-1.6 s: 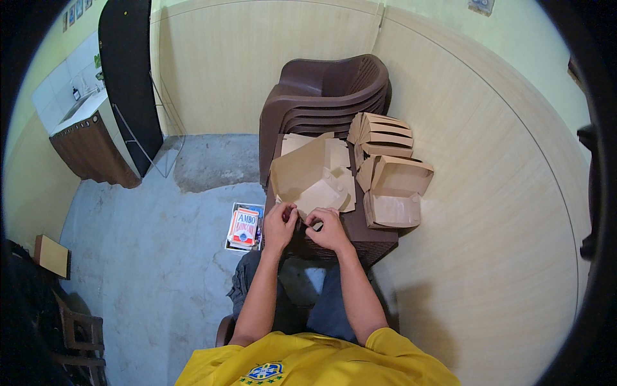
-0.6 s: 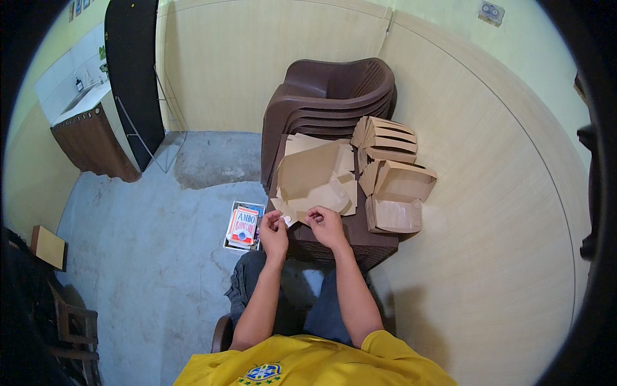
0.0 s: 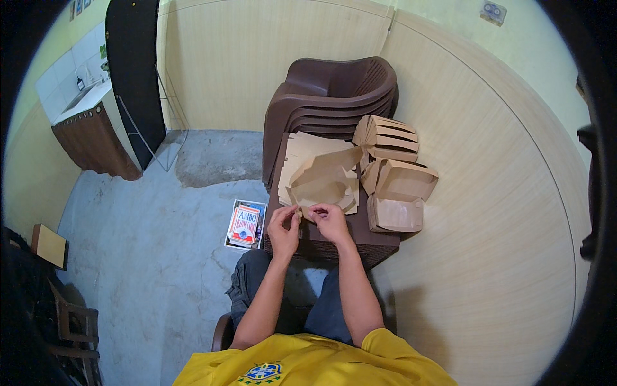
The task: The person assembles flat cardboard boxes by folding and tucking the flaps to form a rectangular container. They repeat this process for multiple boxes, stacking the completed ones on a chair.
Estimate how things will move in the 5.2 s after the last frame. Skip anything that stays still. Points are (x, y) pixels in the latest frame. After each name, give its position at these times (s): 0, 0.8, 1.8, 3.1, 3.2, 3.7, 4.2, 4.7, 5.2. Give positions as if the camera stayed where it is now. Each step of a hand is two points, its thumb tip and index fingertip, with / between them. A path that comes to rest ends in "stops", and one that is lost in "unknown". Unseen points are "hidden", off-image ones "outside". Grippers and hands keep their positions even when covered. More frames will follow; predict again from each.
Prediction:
brown cardboard clamshell box: (323, 181) (322, 175) (330, 195) (326, 182) (326, 182) (334, 185) (334, 186) (333, 179) (328, 180)
left hand: (294, 215)/(295, 207) (301, 210)/(294, 203) (297, 218)/(286, 211) (302, 215)/(294, 213) (302, 214)/(295, 213) (302, 214)/(295, 210) (301, 212)/(294, 209) (302, 210)/(300, 207) (308, 215)/(302, 211)

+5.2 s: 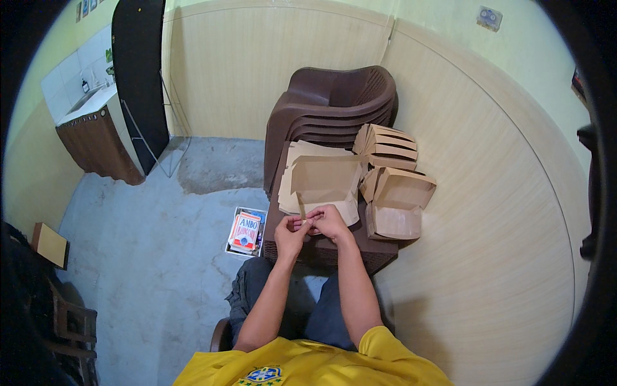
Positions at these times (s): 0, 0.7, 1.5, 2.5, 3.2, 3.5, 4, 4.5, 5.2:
brown cardboard clamshell box: (328, 188) (334, 195) (336, 198) (337, 198) (339, 201) (346, 208) (341, 205) (340, 202) (338, 199)
right hand: (306, 221)/(305, 217) (305, 221)/(304, 217) (308, 220)/(310, 216) (304, 221)/(304, 217) (304, 221)/(304, 216) (302, 222)/(303, 216) (302, 223)/(301, 216) (302, 222)/(306, 216) (307, 205)/(310, 204)

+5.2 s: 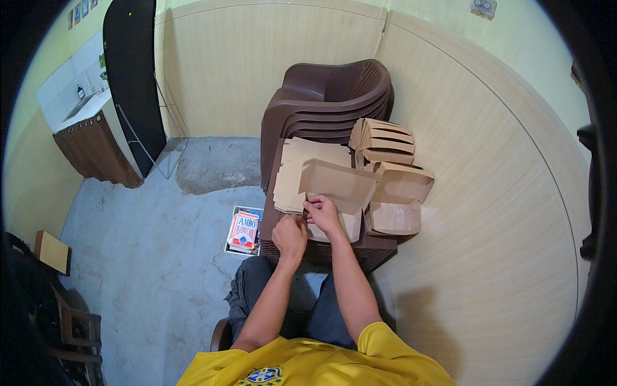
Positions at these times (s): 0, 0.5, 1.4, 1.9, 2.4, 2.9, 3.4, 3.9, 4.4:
brown cardboard clamshell box: (335, 196) (331, 196) (334, 198) (337, 200) (335, 200) (334, 203) stops
left hand: (303, 223)/(298, 219) (301, 202)/(294, 203) (303, 216)/(299, 210) (304, 215)/(297, 212) (303, 214)/(296, 214) (302, 215)/(295, 211) (301, 214)/(292, 213) (300, 212)/(292, 213) (295, 210)/(297, 210)
right hand: (303, 202)/(306, 201) (304, 216)/(305, 211) (308, 211)/(306, 211) (310, 214)/(306, 212) (307, 217)/(305, 213) (305, 222)/(303, 215) (307, 216)/(306, 212) stops

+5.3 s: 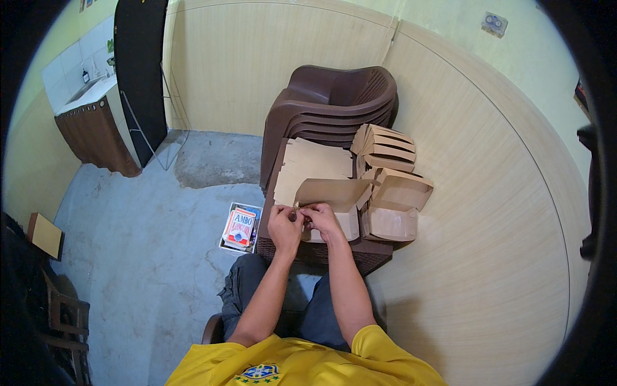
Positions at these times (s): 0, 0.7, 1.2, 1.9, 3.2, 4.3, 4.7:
brown cardboard clamshell box: (331, 206) (328, 200) (331, 210) (316, 212) (299, 213) (294, 219) (294, 220)
left hand: (299, 212)/(294, 211) (296, 204)/(289, 208) (298, 215)/(295, 213) (281, 220)/(282, 193) (336, 207)/(332, 201) (327, 215)/(327, 214) (323, 212)/(325, 210)
right hand: (300, 210)/(299, 211) (301, 210)/(298, 211) (303, 213)/(304, 212) (348, 192)/(369, 178) (341, 206)/(347, 199) (335, 214)/(344, 218) (333, 219)/(341, 221)

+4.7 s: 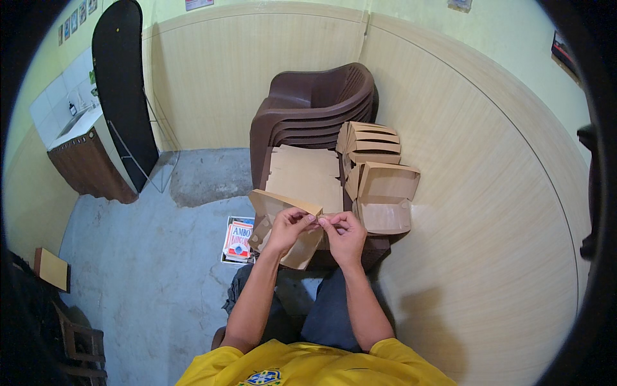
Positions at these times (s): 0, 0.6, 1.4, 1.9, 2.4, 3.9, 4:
brown cardboard clamshell box: (283, 227) (280, 226) (277, 224) (278, 222) (271, 221) (288, 212) (289, 212)
right hand: (322, 221)/(331, 222) (323, 218)/(333, 218) (320, 218)/(331, 219) (318, 221)/(329, 222) (317, 223)/(320, 211) (324, 228)/(323, 220) (324, 229)/(324, 221)

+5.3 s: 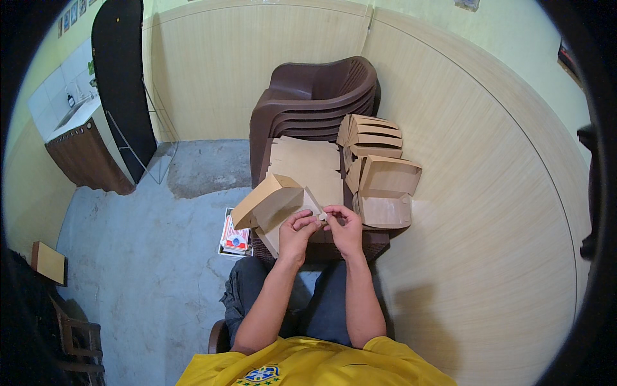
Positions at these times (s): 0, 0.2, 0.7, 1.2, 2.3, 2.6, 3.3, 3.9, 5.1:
brown cardboard clamshell box: (276, 211) (275, 208) (275, 205) (274, 204) (274, 201) (270, 199) (263, 197) (312, 185) (393, 196)
left hand: (317, 223)/(309, 212) (319, 223)/(311, 212) (318, 222)/(313, 211) (316, 219)/(312, 210) (311, 212)/(312, 212) (307, 211)/(306, 210) (293, 217)/(286, 207) (292, 243)/(299, 234) (368, 178)/(378, 170)
right hand: (326, 215)/(323, 209) (323, 215)/(324, 211) (323, 215)/(325, 207) (321, 218)/(321, 210) (319, 219)/(317, 211) (316, 220)/(313, 211) (300, 225)/(299, 214) (350, 198)/(366, 165) (372, 227)/(371, 221)

